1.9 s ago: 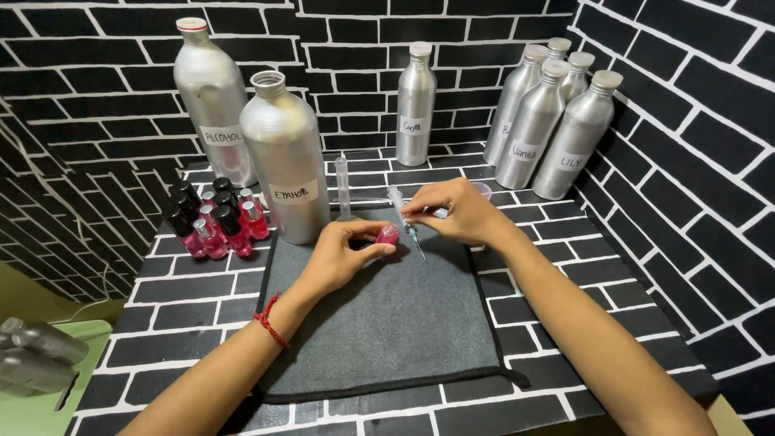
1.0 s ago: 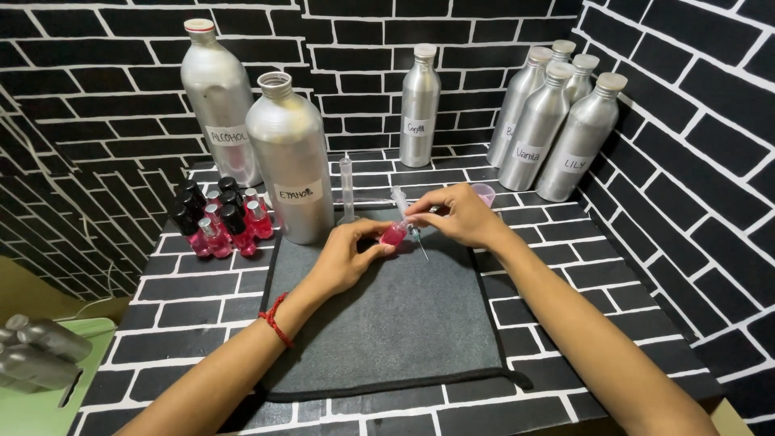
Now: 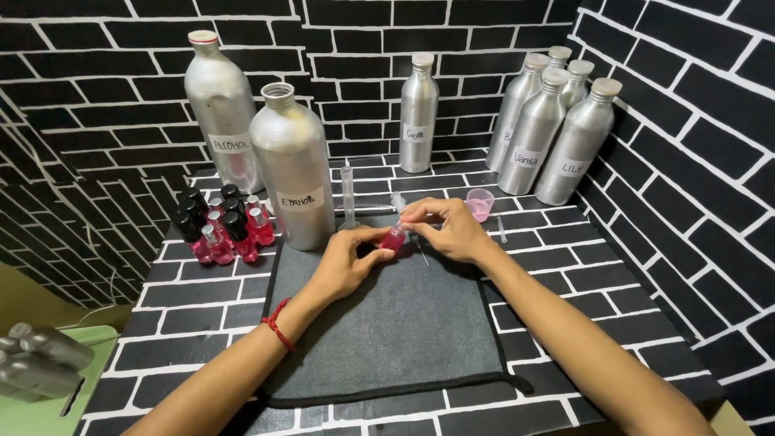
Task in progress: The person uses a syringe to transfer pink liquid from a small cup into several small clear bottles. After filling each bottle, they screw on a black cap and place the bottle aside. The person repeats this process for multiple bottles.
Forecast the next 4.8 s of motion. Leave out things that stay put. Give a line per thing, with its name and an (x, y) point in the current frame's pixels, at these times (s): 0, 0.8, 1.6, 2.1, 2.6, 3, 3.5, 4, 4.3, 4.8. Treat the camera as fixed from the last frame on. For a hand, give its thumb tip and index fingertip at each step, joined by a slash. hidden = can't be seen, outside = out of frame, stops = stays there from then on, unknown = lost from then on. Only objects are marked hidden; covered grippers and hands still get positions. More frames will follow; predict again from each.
small glass bottle of pink liquid: (392, 241) (393, 241) (388, 229) (386, 231) (386, 236) (373, 239) (389, 235) (390, 234) (385, 232) (383, 230)
left hand: (397, 254)/(397, 228) (398, 258)/(395, 236) (389, 236)/(396, 218) (378, 230)/(394, 215) (373, 222)/(395, 242) (390, 240)/(385, 228) (387, 225)/(396, 216) (386, 226)/(395, 223) (396, 242)/(392, 217) (397, 238)/(390, 217)
right hand: (403, 225)/(405, 222) (492, 263)/(485, 248) (410, 216)/(404, 207) (405, 221)/(407, 223) (399, 226)/(403, 223) (389, 228)/(403, 248) (396, 216)/(414, 234) (400, 214)/(410, 231) (398, 218)/(406, 234) (400, 220)/(401, 215)

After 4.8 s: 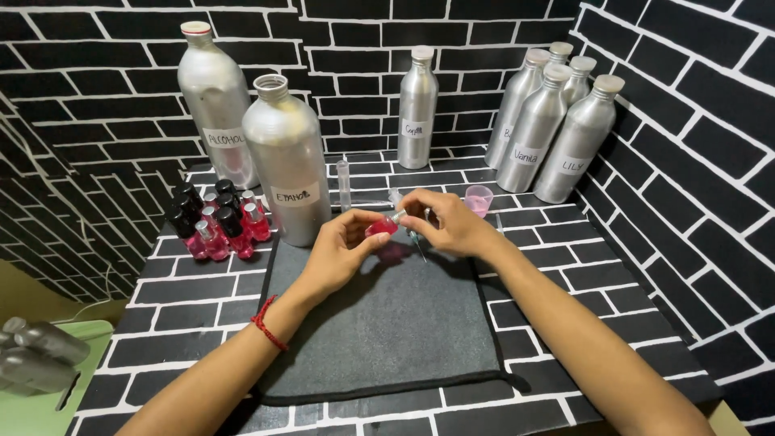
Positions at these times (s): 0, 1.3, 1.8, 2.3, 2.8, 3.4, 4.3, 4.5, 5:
small glass bottle of pink liquid: (380, 228) (382, 231) (380, 231) (325, 252) (278, 243) (271, 241) hidden hidden hidden
small silver bottle cap: (398, 218) (402, 221) (397, 225) (325, 241) hidden hidden hidden hidden hidden
left hand: (393, 236)/(387, 215) (395, 242)/(388, 218) (394, 242)/(386, 218) (339, 260)/(330, 239) (286, 255)/(279, 227) (272, 250)/(264, 210) (275, 252)/(263, 204) (275, 252)/(263, 203) (271, 247)/(262, 202)

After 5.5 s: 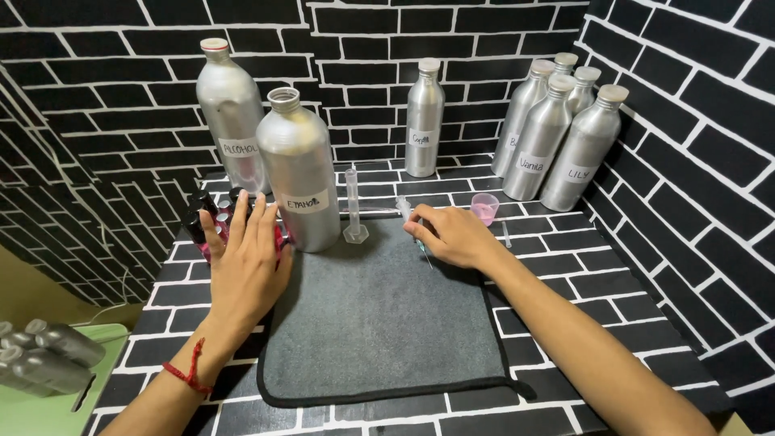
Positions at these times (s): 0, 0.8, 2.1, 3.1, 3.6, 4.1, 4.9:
wide aluminium screw cap: hidden hidden (229, 111) (283, 86) stops
left hand: (285, 248)/(273, 207) (279, 189)/(273, 188) (266, 162)/(266, 161) (301, 84)/(295, 74) (296, 83)/(286, 67) (292, 79)/(291, 79) (307, 77)/(299, 73)
right hand: (407, 224)/(412, 228) (407, 218)/(412, 198) (404, 219)/(410, 200) (403, 221)/(408, 201) (402, 219)/(406, 199) (393, 206)/(398, 184) (278, 188)/(318, 135)

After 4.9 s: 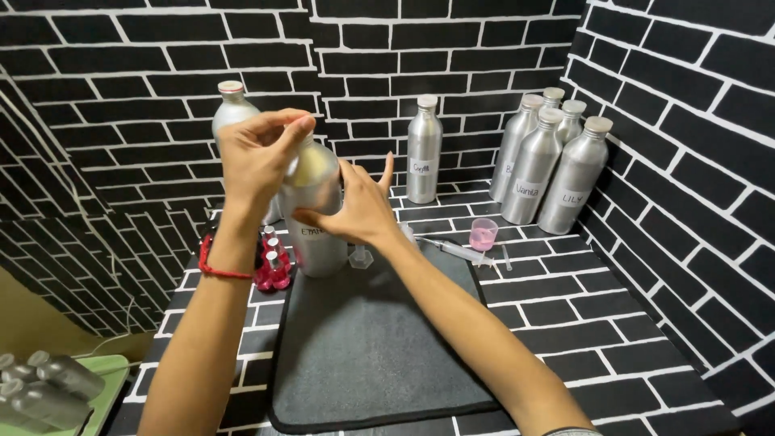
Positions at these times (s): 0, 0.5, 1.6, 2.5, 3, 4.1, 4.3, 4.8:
large aluminium bottle labelled Ethanol: (312, 203) (311, 204) (313, 204) (312, 204) (314, 194) (320, 155) stops
wide aluminium screw cap: (297, 126) (294, 127) (300, 128) (295, 127) (300, 120) (311, 90) stops
left hand: (317, 117)/(309, 113) (310, 113)/(300, 113) (293, 119)/(317, 119) (301, 130)/(282, 112) (348, 173)/(276, 140) (351, 193)/(287, 156) (341, 205)/(294, 172) (339, 200)/(288, 174)
right hand: (288, 217)/(325, 167) (288, 218)/(326, 168) (288, 218)/(330, 152) (302, 220)/(349, 133) (385, 251)/(417, 185) (398, 254)/(406, 225) (397, 255)/(404, 226) (408, 245)/(410, 220)

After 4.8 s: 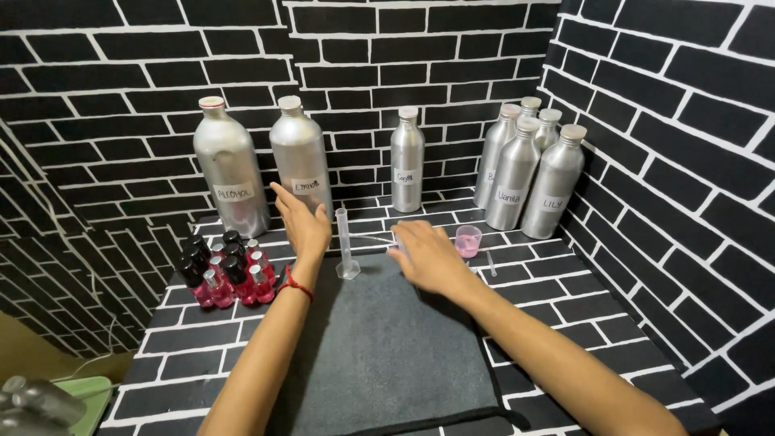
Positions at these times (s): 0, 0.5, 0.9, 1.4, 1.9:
left hand: (323, 211)/(271, 186) (370, 315)/(343, 267) (369, 328)/(346, 289) stops
right hand: (392, 254)/(393, 230) (393, 323)/(417, 263) (398, 323)/(421, 272) stops

